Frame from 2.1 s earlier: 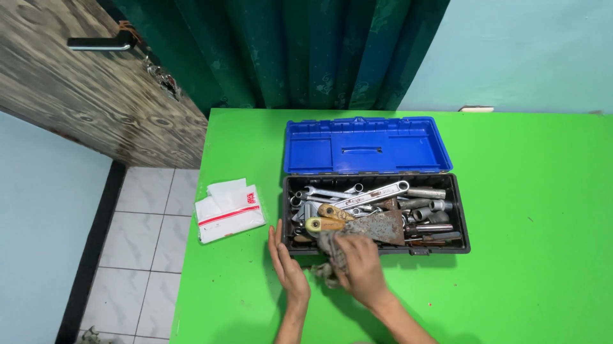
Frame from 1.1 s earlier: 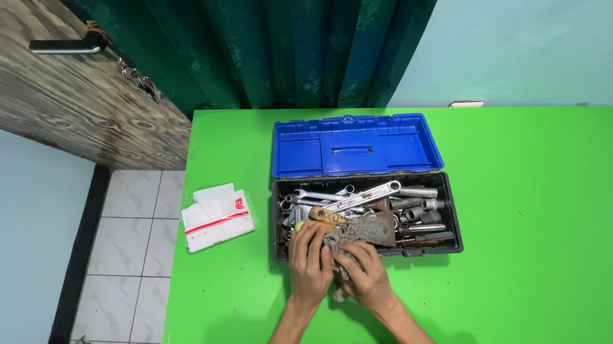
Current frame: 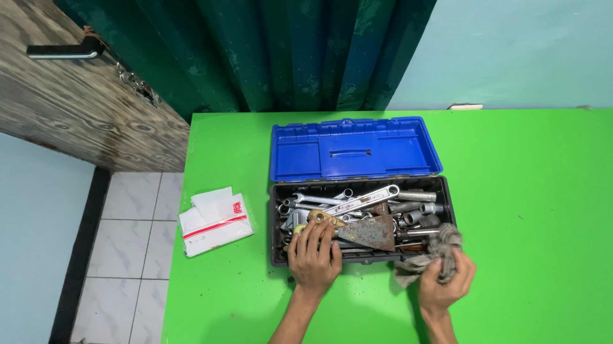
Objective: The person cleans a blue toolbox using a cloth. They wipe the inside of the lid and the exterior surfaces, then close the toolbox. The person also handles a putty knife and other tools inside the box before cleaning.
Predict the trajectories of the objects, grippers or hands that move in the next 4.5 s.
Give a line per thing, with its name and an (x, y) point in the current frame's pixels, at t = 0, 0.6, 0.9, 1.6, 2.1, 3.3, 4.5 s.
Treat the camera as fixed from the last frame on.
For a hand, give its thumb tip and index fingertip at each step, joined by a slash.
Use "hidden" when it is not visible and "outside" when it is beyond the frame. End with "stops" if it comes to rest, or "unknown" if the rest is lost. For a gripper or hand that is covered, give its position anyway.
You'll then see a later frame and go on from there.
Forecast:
grey striped cloth: (431, 256) (427, 255) (341, 259) (349, 262) (300, 254) (306, 256) (359, 260)
left hand: (336, 241)/(332, 225) (336, 241)/(333, 226) (330, 268)/(317, 236) (350, 308)/(324, 265) (282, 269)/(280, 261) (270, 269)/(273, 263) (349, 252)/(350, 242)
right hand: (442, 260)/(453, 252) (437, 261)/(442, 252) (341, 277)/(344, 257) (361, 258)/(359, 244) (307, 282)/(307, 263) (301, 275)/(306, 266) (357, 273)/(370, 251)

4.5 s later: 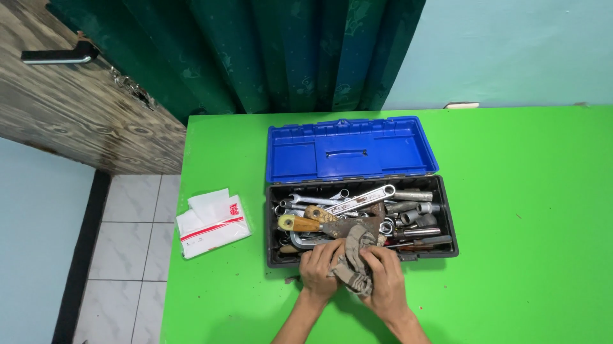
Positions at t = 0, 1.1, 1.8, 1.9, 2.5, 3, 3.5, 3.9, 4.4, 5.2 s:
grey striped cloth: (354, 260) (327, 265) (334, 248) (366, 250) (336, 252) (424, 245) (404, 250) (371, 251) stops
rusty putty knife with yellow-tipped handle: (330, 227) (330, 227) (330, 227) (330, 227) (330, 227) (330, 227) (330, 227) (330, 227) (330, 227) (313, 237)
left hand: (343, 252)/(345, 242) (316, 291)/(316, 275) (357, 266)/(342, 264) (393, 275)/(373, 271) (309, 273)/(306, 254) (284, 254)/(277, 242) (284, 255)/(280, 239) (283, 256)/(281, 239) (285, 257)/(288, 237) (296, 239)/(278, 214)
right hand: (353, 273)/(365, 251) (342, 276)/(344, 260) (395, 274)/(395, 265) (416, 274)/(414, 266) (341, 279)/(353, 255) (430, 265)/(450, 262) (411, 260)/(433, 253) (355, 270)/(362, 267) (368, 266)/(376, 247) (360, 265)/(370, 251)

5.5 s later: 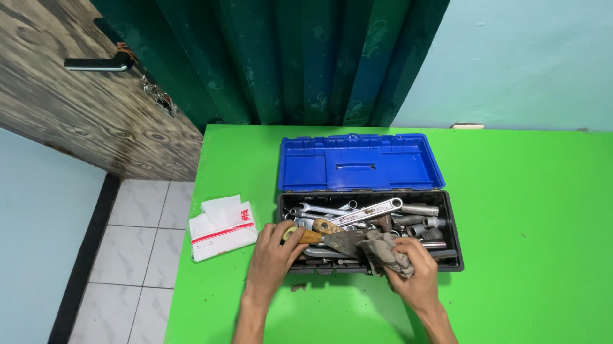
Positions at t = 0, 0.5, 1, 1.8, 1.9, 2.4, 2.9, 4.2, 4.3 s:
grey striped cloth: (385, 254) (412, 281) (310, 276) (359, 279) (400, 272) (397, 265) (301, 273) (332, 274) (318, 272)
rusty putty knife with yellow-tipped handle: (330, 240) (357, 239) stops
left hand: (306, 246)/(301, 227) (336, 254)/(333, 234) (300, 293)/(294, 268) (350, 293)/(346, 279) (361, 288)/(356, 276) (317, 266)/(310, 256) (293, 294)/(286, 285) (325, 298)/(321, 292) (308, 297)/(306, 288)
right hand: (387, 263)/(395, 249) (423, 294)/(427, 274) (321, 297)/(313, 274) (374, 292)/(380, 286) (415, 287)/(430, 279) (401, 271)/(410, 277) (315, 290)/(321, 277) (333, 294)/(341, 284) (320, 292)/(321, 277)

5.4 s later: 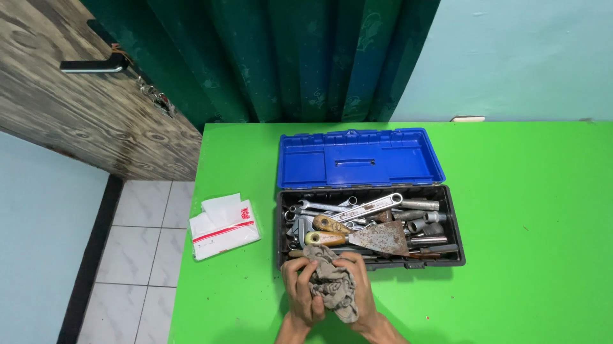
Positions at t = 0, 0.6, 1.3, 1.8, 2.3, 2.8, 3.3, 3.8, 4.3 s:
grey striped cloth: (331, 281) (305, 262) (307, 201) (385, 202) (418, 199) (373, 158) (381, 162) (325, 167) (396, 188)
left hand: (318, 296)/(315, 264) (307, 274)/(281, 250) (297, 184)/(298, 170) (373, 169)/(380, 168) (284, 164)/(280, 168) (279, 141)/(273, 149) (270, 142)/(283, 156) (262, 150)/(286, 161) (267, 145)/(285, 161)
right hand: (328, 292)/(334, 264) (327, 289)/(329, 265) (359, 249)/(360, 229) (400, 184)/(402, 158) (428, 185)/(431, 164) (363, 158)/(368, 135) (381, 144)/(388, 130) (293, 156)/(290, 153) (402, 181)/(404, 167)

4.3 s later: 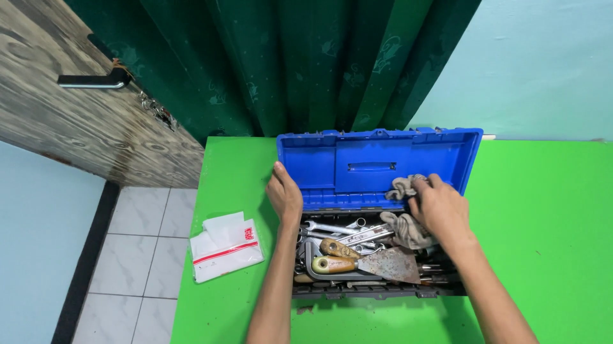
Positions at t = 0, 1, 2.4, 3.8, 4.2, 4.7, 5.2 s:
grey striped cloth: (407, 208) (325, 190) (385, 162) (360, 184) (322, 180) (412, 187) (318, 180)
right hand: (413, 201)/(415, 187) (313, 188)/(316, 181) (380, 161)/(397, 150) (360, 205)/(367, 179) (332, 190)/(327, 175) (416, 200)/(416, 178) (327, 183)/(319, 173)

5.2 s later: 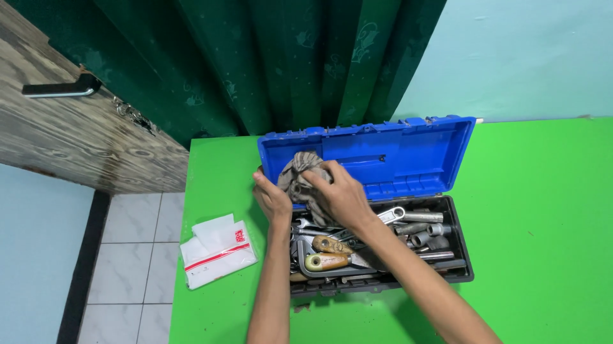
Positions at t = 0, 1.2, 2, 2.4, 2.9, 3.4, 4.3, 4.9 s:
grey striped cloth: (305, 182) (417, 165) (330, 164) (308, 180) (395, 159) (324, 178) (337, 187) (360, 192)
left hand: (254, 174)/(278, 172) (258, 169)/(274, 176) (258, 172)/(277, 177) (250, 179)/(271, 178) (281, 160)/(276, 167) (261, 167)/(275, 173) (257, 167)/(274, 173) (256, 177)/(269, 162)
right hand: (315, 184)/(305, 175) (418, 179)/(436, 162) (322, 175)/(314, 158) (321, 185)/(319, 181) (397, 160)/(408, 133) (332, 202)/(325, 182) (340, 207)/(347, 182) (369, 207)/(374, 184)

